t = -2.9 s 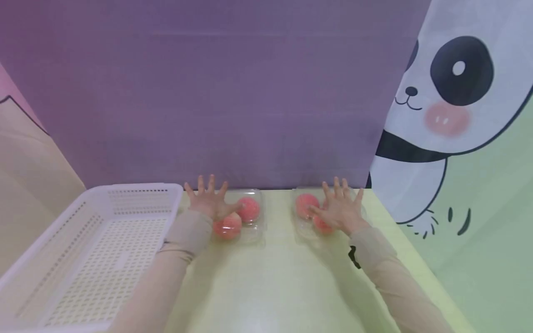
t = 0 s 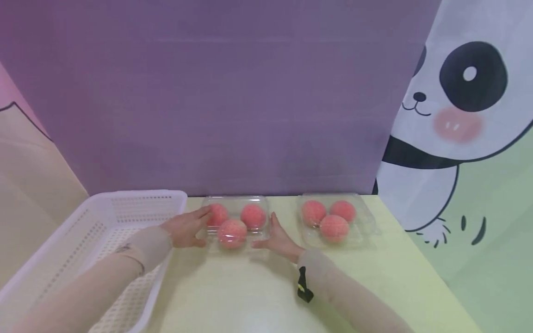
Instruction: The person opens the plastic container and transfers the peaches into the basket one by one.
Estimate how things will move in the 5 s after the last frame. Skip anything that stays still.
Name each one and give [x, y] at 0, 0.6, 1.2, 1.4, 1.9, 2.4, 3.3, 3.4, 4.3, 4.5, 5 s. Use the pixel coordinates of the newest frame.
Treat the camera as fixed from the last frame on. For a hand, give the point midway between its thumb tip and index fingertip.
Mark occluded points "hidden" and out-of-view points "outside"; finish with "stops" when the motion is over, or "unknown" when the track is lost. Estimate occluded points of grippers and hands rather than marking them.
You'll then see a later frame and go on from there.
left hand: [211, 227] [212, 228] [210, 226] [211, 226] [210, 228] [232, 232] [251, 226] [252, 226] [254, 226] [251, 219] [249, 225]

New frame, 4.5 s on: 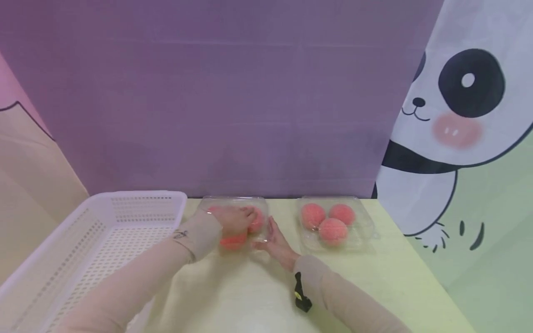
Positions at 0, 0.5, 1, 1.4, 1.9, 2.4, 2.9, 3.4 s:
left hand: [251, 220] [248, 227] [210, 216] [209, 216] [210, 217] [205, 203] [203, 171] [207, 176]

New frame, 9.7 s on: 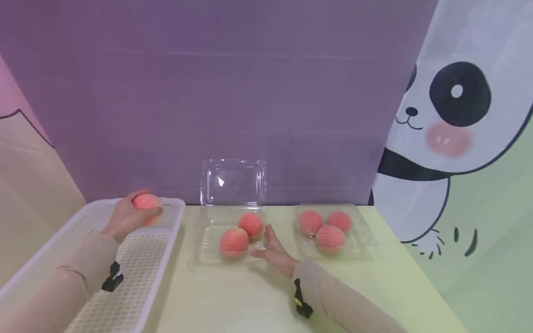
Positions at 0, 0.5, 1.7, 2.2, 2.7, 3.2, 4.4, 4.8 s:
pink peach: [147, 208] [122, 214] [114, 239] [112, 239] stops
left hand: [158, 199] [130, 204] [120, 230] [121, 227] [121, 224] [129, 208] [226, 204] [241, 223]

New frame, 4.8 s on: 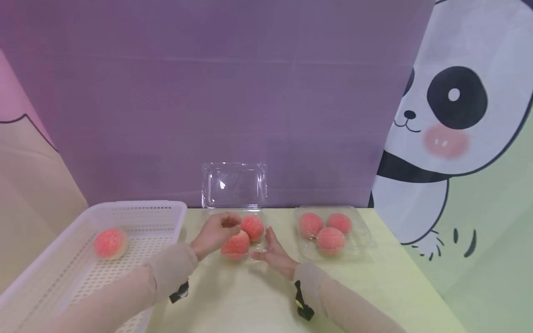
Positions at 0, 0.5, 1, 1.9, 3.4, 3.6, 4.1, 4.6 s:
pink peach: [236, 245] [237, 244] [232, 239] [231, 240] [235, 237] [235, 236] [236, 229] [228, 225]
left hand: [242, 225] [248, 234] [241, 229] [242, 231] [241, 237] [242, 235] [244, 227] [237, 222]

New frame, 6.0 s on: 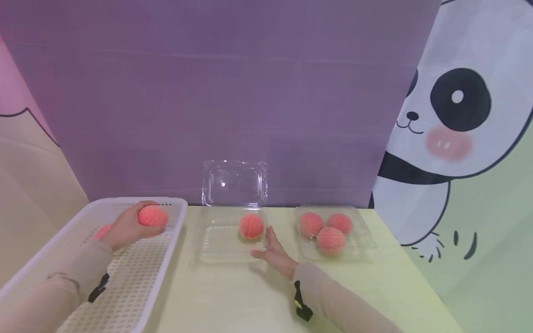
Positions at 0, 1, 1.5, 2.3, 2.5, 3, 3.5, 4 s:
pink peach: [153, 219] [152, 236] [150, 237] [160, 236] stops
left hand: [164, 216] [160, 235] [161, 228] [185, 204] [201, 202] [239, 211] [250, 214] [253, 218]

